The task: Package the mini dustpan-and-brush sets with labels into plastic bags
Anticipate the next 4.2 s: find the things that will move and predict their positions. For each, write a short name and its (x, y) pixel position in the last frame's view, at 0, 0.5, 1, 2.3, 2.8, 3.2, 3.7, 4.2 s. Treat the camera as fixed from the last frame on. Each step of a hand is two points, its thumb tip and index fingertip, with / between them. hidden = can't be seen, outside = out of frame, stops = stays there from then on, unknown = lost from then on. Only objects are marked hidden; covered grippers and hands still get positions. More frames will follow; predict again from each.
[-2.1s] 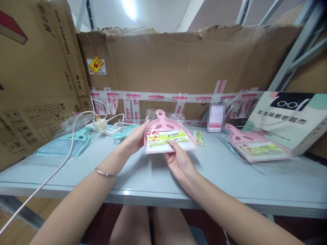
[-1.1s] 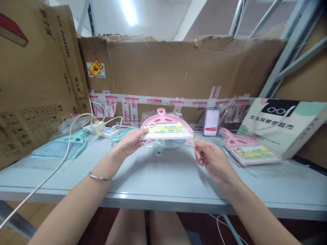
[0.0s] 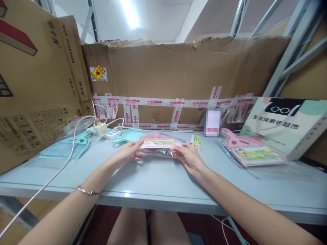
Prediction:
bagged pink dustpan-and-brush set: (159, 142) (159, 141) (160, 133) (158, 129) (179, 121) (216, 134) (252, 147) (257, 150)
left hand: (145, 139)/(145, 144) (146, 149)/(144, 143) (146, 141)/(142, 144) (150, 141)/(150, 138) (145, 130)/(146, 131) (145, 129)/(146, 134) (137, 124)/(138, 128) (130, 130)/(127, 130)
right hand: (172, 145)/(179, 144) (179, 151)/(174, 140) (174, 139)/(179, 144) (170, 137)/(170, 137) (196, 123)/(200, 122) unknown

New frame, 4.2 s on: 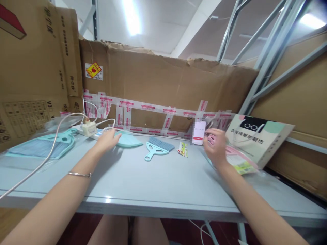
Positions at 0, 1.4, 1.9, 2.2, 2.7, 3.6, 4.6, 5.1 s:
teal mini dustpan: (127, 140) (148, 157) (146, 161) (148, 163) (146, 162) (152, 153) (147, 162) (148, 162)
teal mini brush: (158, 148) (190, 130) (180, 133) (166, 126) (142, 125) (153, 143) (147, 152) (149, 152)
left hand: (122, 133)/(119, 132) (151, 133)/(150, 135) (148, 136)/(146, 138) (161, 136)/(161, 134) (135, 115)/(136, 120) (145, 131)/(145, 137) (152, 134)/(148, 141) (153, 135)/(149, 141)
right hand: (207, 138)/(207, 133) (189, 128)/(187, 131) (172, 131)/(174, 136) (155, 127)/(158, 131) (153, 155)/(159, 153) (162, 134)/(158, 134) (152, 148)/(150, 141) (152, 143)/(154, 143)

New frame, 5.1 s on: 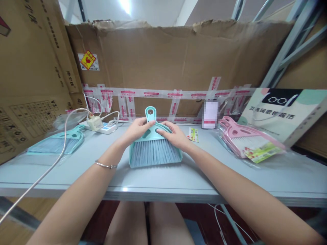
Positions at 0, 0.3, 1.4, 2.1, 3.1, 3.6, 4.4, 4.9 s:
teal mini dustpan: (155, 150) (158, 139) (155, 130) (156, 127) (151, 120) (157, 122) (159, 121) (161, 121)
teal mini brush: (154, 140) (158, 131) (155, 123) (153, 121) (150, 116) (155, 118) (156, 118) (158, 117)
yellow-green paper label: (193, 134) (193, 134) (194, 133) (158, 122) (154, 119) (159, 123) (159, 124) (161, 123)
clear plastic bag: (67, 121) (67, 121) (67, 121) (67, 121) (67, 121) (67, 121) (58, 120) (51, 97)
left hand: (157, 122)/(154, 128) (156, 121)/(156, 124) (150, 115)/(146, 122) (150, 119)/(148, 121) (147, 122)/(145, 117) (149, 128)/(149, 120) (75, 97)/(76, 95) (49, 98)/(50, 98)
right hand: (157, 130)/(159, 131) (161, 123)/(162, 123) (189, 134)/(193, 128) (149, 138)/(148, 120) (159, 126)/(164, 109) (161, 125)/(163, 122) (161, 125)/(163, 120) (163, 123)/(166, 118)

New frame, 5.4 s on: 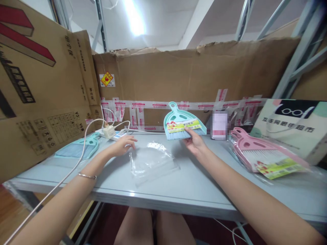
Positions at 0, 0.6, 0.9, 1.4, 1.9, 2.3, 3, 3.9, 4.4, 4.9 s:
teal mini dustpan: (183, 124) (179, 126) (169, 139) (163, 145) (167, 141) (167, 138) (172, 130) (158, 130) (157, 129) (159, 132)
teal mini brush: (181, 121) (176, 124) (166, 137) (160, 144) (164, 141) (164, 137) (169, 127) (157, 128) (156, 127) (158, 130)
yellow-green paper label: (183, 126) (180, 127) (171, 139) (166, 145) (167, 139) (173, 137) (173, 132) (158, 127) (156, 126) (161, 131)
clear plastic bag: (152, 162) (150, 152) (141, 141) (136, 141) (156, 131) (160, 135) (166, 131) (159, 133) (158, 131) (159, 137)
left hand: (130, 146)/(135, 150) (140, 144)/(141, 146) (141, 131)/(143, 133) (134, 128)/(135, 129) (155, 133)/(155, 135) (164, 139)/(163, 141) (159, 128)/(158, 130) (149, 132)/(151, 130) (146, 130)/(146, 129) (149, 131)/(150, 132)
right hand: (184, 128)/(186, 123) (180, 129)/(182, 124) (173, 138)/(173, 135) (167, 144)/(167, 140) (168, 140)/(168, 137) (167, 140)/(168, 136) (175, 133)/(177, 129) (171, 146)/(167, 145) (179, 135)/(181, 142) (173, 139)/(174, 132)

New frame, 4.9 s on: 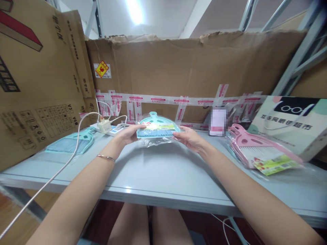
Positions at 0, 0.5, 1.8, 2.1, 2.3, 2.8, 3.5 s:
teal mini dustpan: (157, 127) (158, 125) (162, 121) (161, 117) (159, 123) (159, 127) (154, 137)
teal mini brush: (156, 125) (157, 122) (161, 119) (161, 114) (159, 119) (159, 123) (152, 133)
yellow-green paper label: (159, 126) (158, 124) (162, 120) (161, 120) (158, 129) (159, 130) (154, 138)
clear plastic bag: (157, 131) (159, 131) (162, 122) (161, 118) (159, 123) (159, 128) (154, 137)
left hand: (147, 126)/(148, 127) (150, 132)/(150, 126) (151, 126)/(150, 126) (150, 127)/(143, 117) (148, 135)/(147, 130) (149, 138)/(148, 134) (146, 125)/(148, 129)
right hand: (171, 134)/(172, 127) (172, 128)/(177, 132) (177, 125)/(182, 131) unknown

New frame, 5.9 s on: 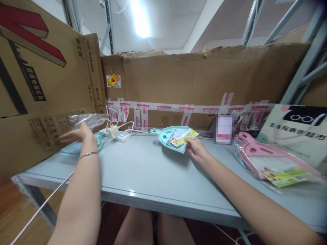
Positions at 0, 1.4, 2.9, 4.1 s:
teal mini dustpan: (173, 138) (161, 152) (141, 143) (148, 146)
teal mini brush: (171, 137) (166, 149) (170, 147) (178, 147)
yellow-green paper label: (184, 137) (198, 145) (200, 151) (203, 150)
clear plastic bag: (86, 121) (89, 134) stops
left hand: (85, 120)/(53, 128) (165, 130)/(170, 128) (177, 173)/(178, 164) (155, 147)/(154, 142)
right hand: (183, 139)/(184, 135) (163, 140)/(167, 140) (200, 152)/(201, 147) (238, 132)/(238, 131)

